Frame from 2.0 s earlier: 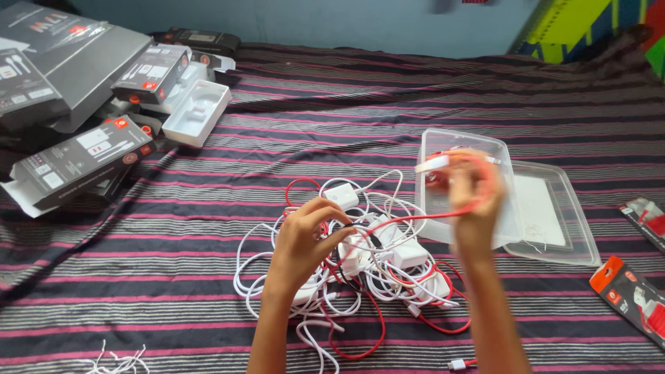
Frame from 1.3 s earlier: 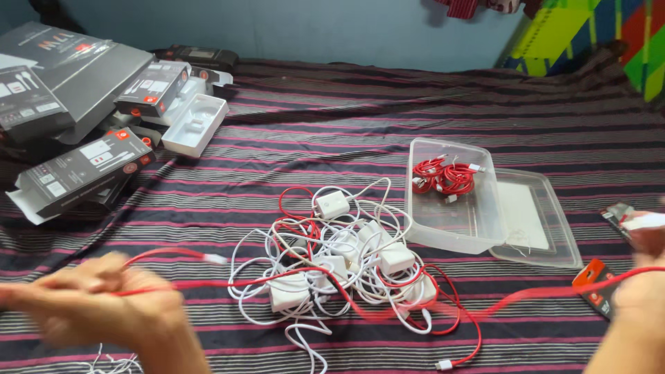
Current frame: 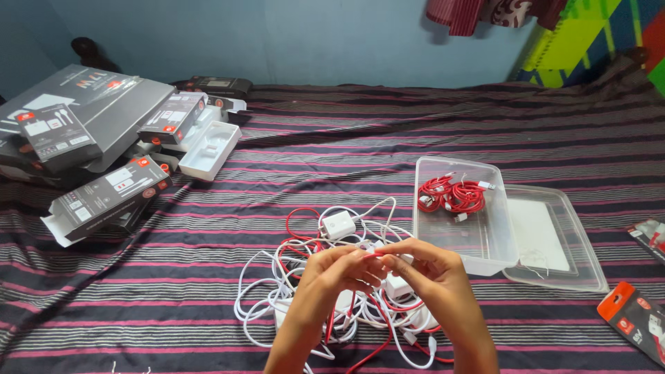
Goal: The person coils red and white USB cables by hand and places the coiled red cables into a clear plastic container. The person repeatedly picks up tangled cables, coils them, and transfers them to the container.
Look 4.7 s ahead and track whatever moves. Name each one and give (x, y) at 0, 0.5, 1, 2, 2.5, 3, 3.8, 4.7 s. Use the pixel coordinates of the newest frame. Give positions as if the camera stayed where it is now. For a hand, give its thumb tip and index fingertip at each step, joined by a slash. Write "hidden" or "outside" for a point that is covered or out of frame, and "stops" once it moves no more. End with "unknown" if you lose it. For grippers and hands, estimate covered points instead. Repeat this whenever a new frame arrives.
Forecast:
red USB cable: (380, 256) (356, 259) (378, 268) (345, 251) (321, 253) (352, 264) (363, 269) (369, 249)
left hand: (360, 251)/(379, 260) (353, 253)/(357, 239) (334, 258)/(357, 257) (326, 233)/(350, 252) (335, 248)/(336, 219) (356, 259)/(363, 232) (358, 249)/(371, 235) (363, 251)/(371, 266)
right hand: (388, 259)/(379, 248) (369, 271)/(359, 239) (383, 254)/(371, 230) (362, 252)/(352, 228) (356, 275)/(347, 247) (361, 295)/(357, 283) (377, 288)/(376, 279) (384, 245)/(381, 229)

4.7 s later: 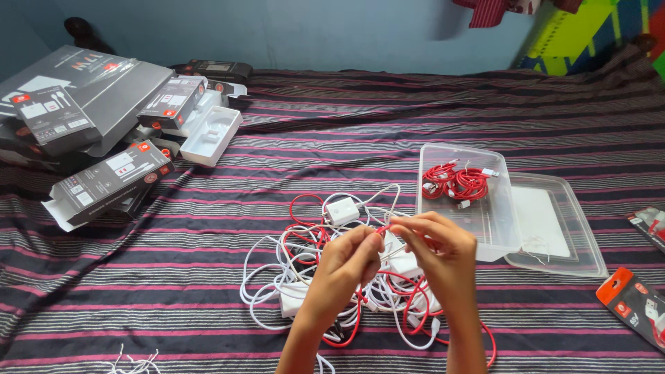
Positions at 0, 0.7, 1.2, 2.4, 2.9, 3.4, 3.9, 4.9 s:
red USB cable: (380, 235) (342, 218) (349, 223) (362, 231) (352, 222) (389, 247) (385, 234) (369, 229)
left hand: (375, 237)/(383, 252) (353, 232)/(349, 213) (347, 225)/(361, 223) (354, 230)/(378, 227) (362, 239)/(362, 229) (376, 249)/(395, 261) (372, 242)/(390, 254) (371, 236)/(377, 246)
right hand: (396, 231)/(393, 215) (352, 281)/(352, 275) (389, 284)/(370, 266) (396, 237)/(385, 229) (384, 275)/(385, 264) (403, 246)/(411, 227) (408, 236)/(402, 215) (378, 284)/(377, 275)

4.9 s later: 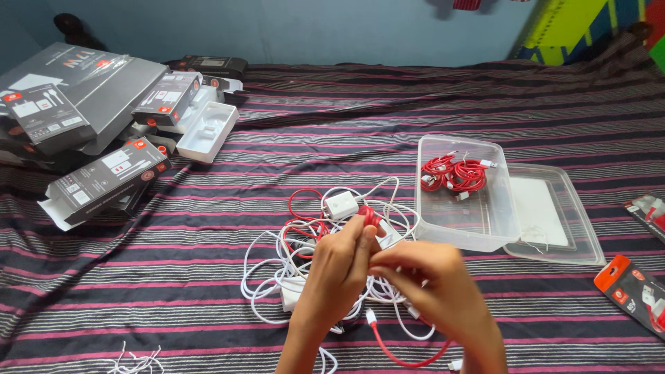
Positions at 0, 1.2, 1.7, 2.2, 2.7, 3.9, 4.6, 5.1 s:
red USB cable: (369, 220) (356, 210) (370, 224) (381, 224) (359, 215) (363, 217) (352, 223) (367, 226)
left hand: (371, 226)/(377, 236) (365, 222)/(372, 227) (388, 239)/(378, 248) (370, 223)/(392, 237) (331, 211)/(354, 236) (351, 211)/(367, 226) (319, 206)/(330, 240) (337, 223)/(355, 246)
right hand: (379, 274)/(377, 266) (370, 287)/(362, 275) (425, 244)/(418, 228) (405, 213)/(394, 207) (380, 223)/(363, 213) (374, 223)/(370, 209) (380, 219)/(367, 196) (393, 228)/(388, 198)

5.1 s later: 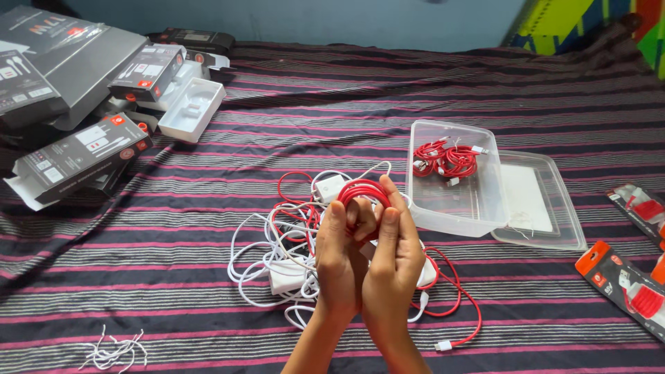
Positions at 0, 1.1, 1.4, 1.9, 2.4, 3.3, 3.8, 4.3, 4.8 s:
red USB cable: (364, 208) (361, 210) (344, 208) (353, 209) (358, 213) (364, 223) (358, 219) (357, 217) (347, 222)
left hand: (335, 204)/(351, 228) (338, 190)/(356, 221) (317, 185)/(328, 219) (333, 190)/(339, 227) (341, 196)/(342, 231) (350, 198)/(343, 232) (343, 193)/(343, 227) (341, 195)/(343, 224) (337, 192)/(346, 222)
right hand: (391, 210)/(386, 180) (385, 207)/(371, 193) (370, 205)/(358, 185) (574, 222)/(571, 217) (566, 213)/(581, 201) (382, 202)/(370, 189) (371, 201)/(366, 199) (376, 202)/(360, 195) (362, 207)/(354, 192)

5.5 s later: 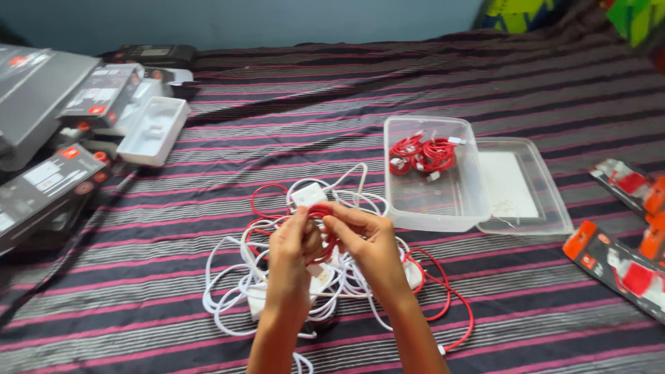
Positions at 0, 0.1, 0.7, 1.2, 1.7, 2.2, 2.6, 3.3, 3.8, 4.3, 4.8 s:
red USB cable: (321, 231) (321, 235) (327, 241) (324, 242) (329, 235) (334, 226) (343, 215) (342, 216) (342, 222) (354, 236) (355, 244)
white twist tie: hidden hidden hidden (506, 220) (400, 214) (353, 244) (355, 233) (353, 225) (345, 236) (345, 232) (347, 225)
left hand: (300, 210)/(304, 239) (303, 213)/(303, 242) (310, 218)/(300, 251) (308, 217)/(298, 250) (310, 211)/(313, 239) (323, 214)/(331, 223) (353, 231)/(344, 223) (352, 226)/(340, 222) (339, 220)/(335, 223) (333, 219)/(336, 235) (339, 222)/(343, 236)
right hand: (327, 223)/(319, 206) (331, 227)/(323, 206) (539, 208)/(543, 205) (519, 211)/(526, 213) (426, 220)/(423, 223) (365, 234)/(366, 247) (365, 233)/(361, 238) (367, 231)/(366, 240) (356, 242)/(346, 232) (349, 259)/(343, 229) (354, 242)/(351, 231)

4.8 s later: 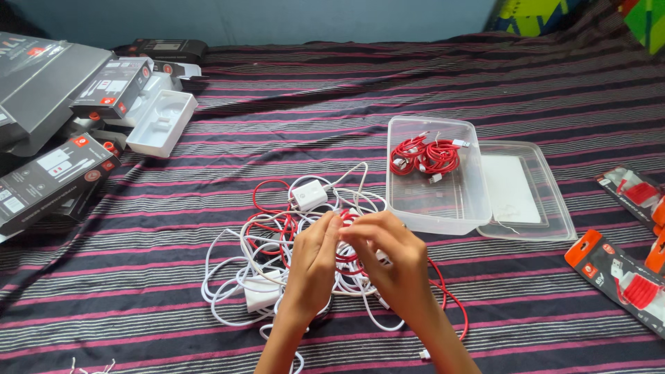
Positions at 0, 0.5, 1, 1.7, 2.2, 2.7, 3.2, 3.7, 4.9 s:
red USB cable: (351, 241) (357, 258) (354, 250) (369, 257) (365, 256) (368, 257) (374, 260) (376, 260) (364, 259)
white twist tie: (344, 222) (354, 220) (361, 228) (368, 233) (368, 228) (376, 224) (390, 228) (388, 226) (383, 227)
left hand: (337, 219)/(340, 233) (348, 228)/(351, 232) (380, 253)/(366, 226) (390, 266)/(387, 234) (388, 255)/(387, 237) (390, 258)/(388, 237) (384, 240)/(387, 242) (381, 240)/(391, 239) (373, 237)/(382, 245)
right hand: (350, 239)/(347, 228) (364, 225)/(359, 221) (372, 222)/(368, 216) (378, 226)/(373, 223) (378, 219)/(375, 215) (385, 224)/(378, 214) (394, 236)/(386, 221) (399, 224)/(395, 214) (386, 237)/(373, 220)

